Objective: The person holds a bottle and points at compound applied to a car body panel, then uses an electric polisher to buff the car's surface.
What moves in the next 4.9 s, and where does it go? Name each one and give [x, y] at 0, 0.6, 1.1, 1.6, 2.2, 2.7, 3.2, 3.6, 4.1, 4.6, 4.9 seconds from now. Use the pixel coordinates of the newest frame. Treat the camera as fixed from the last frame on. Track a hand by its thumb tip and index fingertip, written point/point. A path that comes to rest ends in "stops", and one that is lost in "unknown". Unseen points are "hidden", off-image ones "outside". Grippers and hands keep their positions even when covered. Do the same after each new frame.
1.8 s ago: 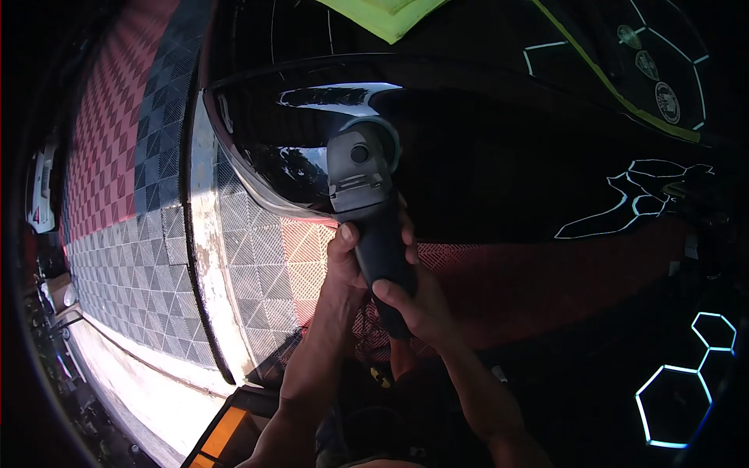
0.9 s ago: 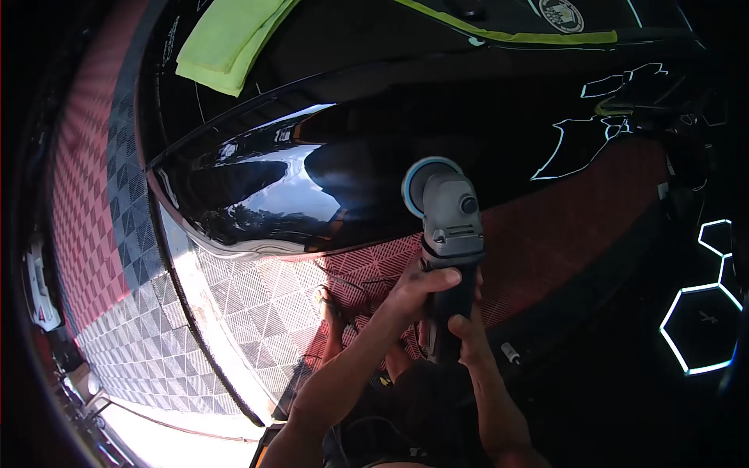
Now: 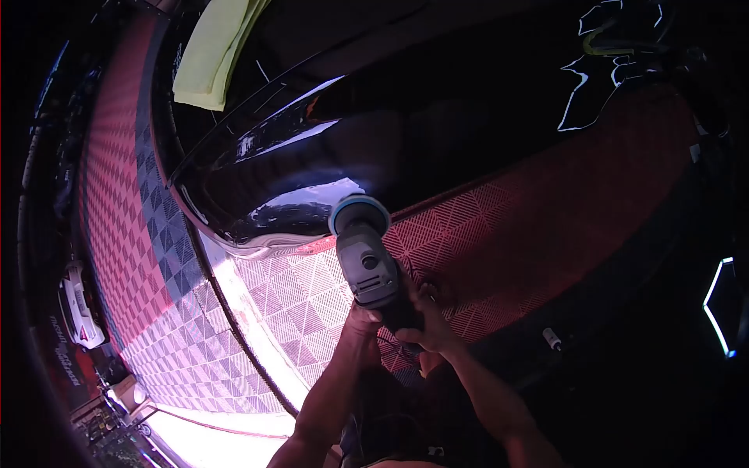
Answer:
grey and black electric polisher: [377, 284] [367, 288] [339, 288] [354, 281] [268, 239] [272, 232] [284, 238] [313, 230] [383, 214] [285, 239] [260, 260]
left hand: [372, 321]/[397, 270] [355, 333]/[390, 273] [318, 325]/[356, 277] [332, 327]/[357, 276] [248, 265]/[277, 223] [232, 257]/[275, 214] [246, 263]/[290, 224] [275, 255]/[326, 211] [365, 243]/[410, 213] [255, 265]/[293, 220] [240, 284]/[270, 235]
right hand: [391, 336]/[401, 297] [379, 338]/[385, 289] [369, 344]/[380, 300] [380, 337]/[394, 302] [292, 290]/[308, 285] [298, 291]/[322, 273] [305, 298]/[328, 276] [341, 296]/[358, 275] [396, 290]/[401, 277] [318, 298]/[334, 272] [292, 306]/[311, 281]

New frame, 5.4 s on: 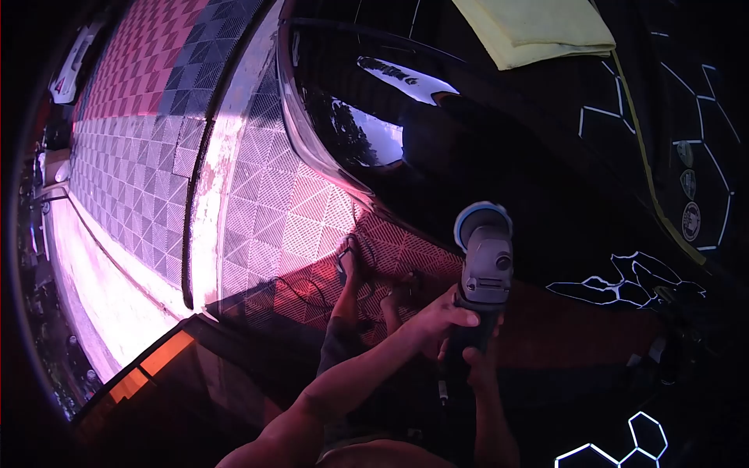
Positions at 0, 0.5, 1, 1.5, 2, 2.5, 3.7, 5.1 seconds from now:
grey and black electric polisher: [483, 292] [420, 273] [409, 214] [379, 210] [451, 277] [419, 271] [426, 191] [518, 281]
left hand: [474, 318]/[499, 292] [402, 300]/[442, 270] [388, 227]/[440, 207] [354, 224]/[410, 197] [435, 304]/[470, 276] [396, 300]/[439, 270] [408, 191]/[458, 179] [517, 305]/[534, 297]
right hand: [462, 350]/[453, 331] [421, 333]/[428, 309] [410, 277]/[404, 275] [385, 275]/[394, 256] [439, 336]/[435, 317] [420, 332]/[435, 307] [427, 254]/[418, 255] [494, 342]/[475, 323]

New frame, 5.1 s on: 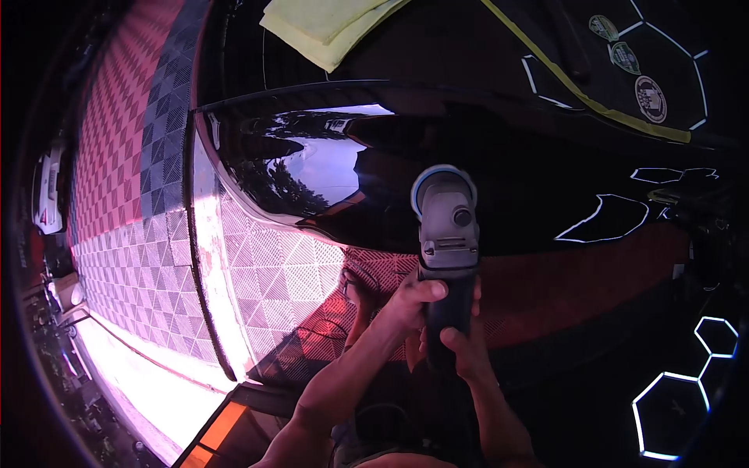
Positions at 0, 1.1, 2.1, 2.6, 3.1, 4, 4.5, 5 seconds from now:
grey and black electric polisher: [449, 260] [436, 295] [323, 254] [324, 251] [332, 250] [283, 236] [357, 269] [401, 276]
left hand: [437, 289]/[473, 271] [422, 330]/[456, 294] [297, 285]/[355, 248] [293, 278]/[355, 245] [301, 276]/[364, 245] [252, 264]/[312, 226] [331, 300]/[383, 258] [379, 306]/[421, 275]
right hand: [444, 331]/[434, 315] [423, 360]/[423, 332] [330, 326]/[359, 284] [329, 322]/[359, 283] [333, 326]/[359, 284] [299, 308]/[323, 275] [364, 339]/[384, 307] [393, 345]/[401, 313]

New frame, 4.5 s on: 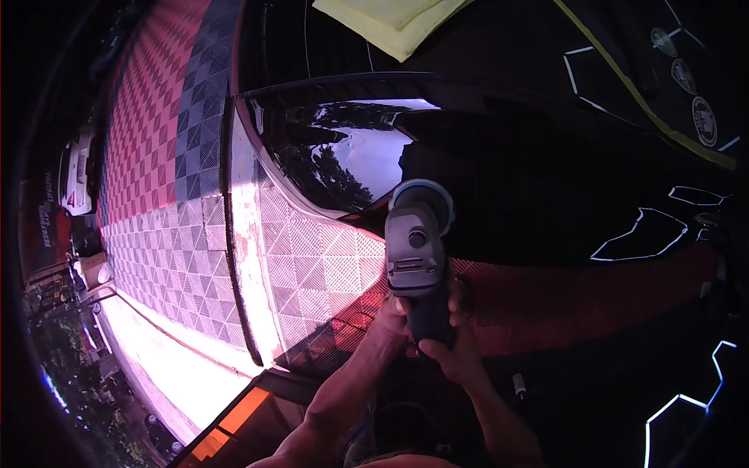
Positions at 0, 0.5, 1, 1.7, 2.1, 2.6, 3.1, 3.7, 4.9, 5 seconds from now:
grey and black electric polisher: [418, 274] [464, 285] [418, 268] [397, 238] [498, 289] [426, 294] [502, 316] [451, 312] [357, 234] [363, 219]
left hand: [395, 310]/[450, 266] [445, 317]/[485, 285] [391, 300]/[438, 261] [370, 267]/[433, 224] [480, 325]/[515, 284] [413, 336]/[467, 286] [501, 357]/[531, 315] [439, 351]/[486, 302] [333, 260]/[380, 215] [338, 243]/[390, 200]
right hand: [416, 346]/[437, 312] [448, 355]/[457, 320] [417, 339]/[431, 307] [406, 317]/[426, 279] [476, 356]/[481, 323] [438, 359]/[454, 331] [500, 375]/[515, 336] [463, 370]/[480, 330] [381, 294]/[393, 284] [384, 282]/[397, 273]

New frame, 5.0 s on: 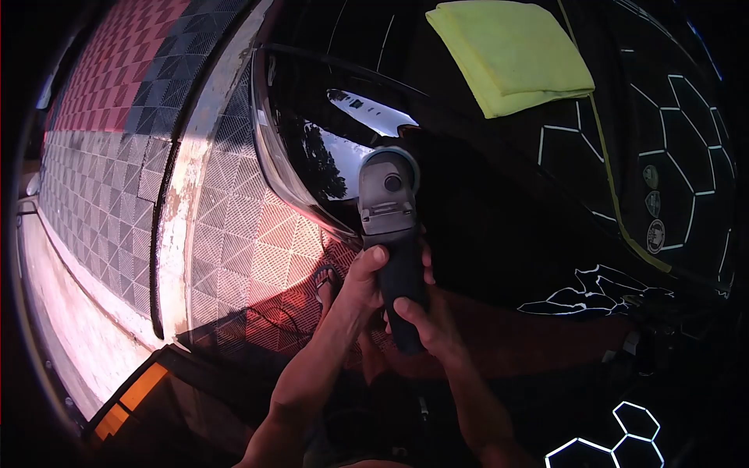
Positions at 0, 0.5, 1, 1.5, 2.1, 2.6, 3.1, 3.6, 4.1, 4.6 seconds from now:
grey and black electric polisher: [391, 234] [464, 247] [455, 239] [509, 276] [450, 248] [463, 258] [391, 215] [394, 268] [330, 220] [359, 228]
left hand: [377, 254]/[422, 225] [459, 275]/[497, 238] [455, 268]/[494, 231] [507, 305]/[529, 272] [449, 271]/[477, 243] [459, 278]/[481, 261] [373, 227]/[420, 210] [374, 295]/[413, 269] [299, 230]/[349, 218] [333, 238]/[378, 229]
right hand: [401, 299]/[396, 290] [468, 313]/[468, 294] [463, 307]/[462, 277] [503, 334]/[490, 320] [459, 313]/[444, 306] [459, 324]/[437, 313] [400, 280]/[388, 280] [382, 330]/[378, 321] [327, 287]/[335, 278] [346, 291]/[346, 287]

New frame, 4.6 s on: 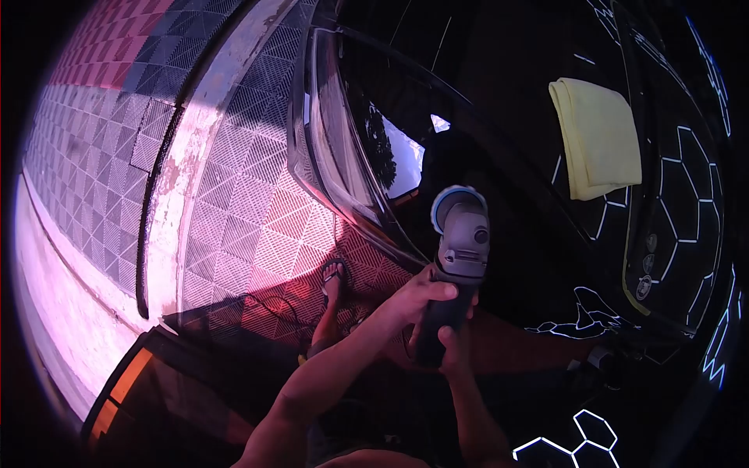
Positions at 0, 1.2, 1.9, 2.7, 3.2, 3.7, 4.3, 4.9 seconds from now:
grey and black electric polisher: [458, 271] [414, 236] [426, 242] [437, 290] [425, 300] [453, 308] [496, 326] [501, 352]
left hand: [451, 288]/[474, 275] [393, 235]/[440, 222] [410, 245]/[449, 236] [425, 314]/[456, 294] [418, 333]/[456, 296] [449, 341]/[480, 304] [493, 351]/[507, 331] [503, 379]/[512, 355]
right hand: [445, 328]/[424, 316] [419, 287]/[406, 284] [425, 299]/[406, 296] [425, 347]/[419, 327] [421, 356]/[436, 323] [449, 355]/[449, 335] [479, 372]/[467, 356] [484, 388]/[473, 370]

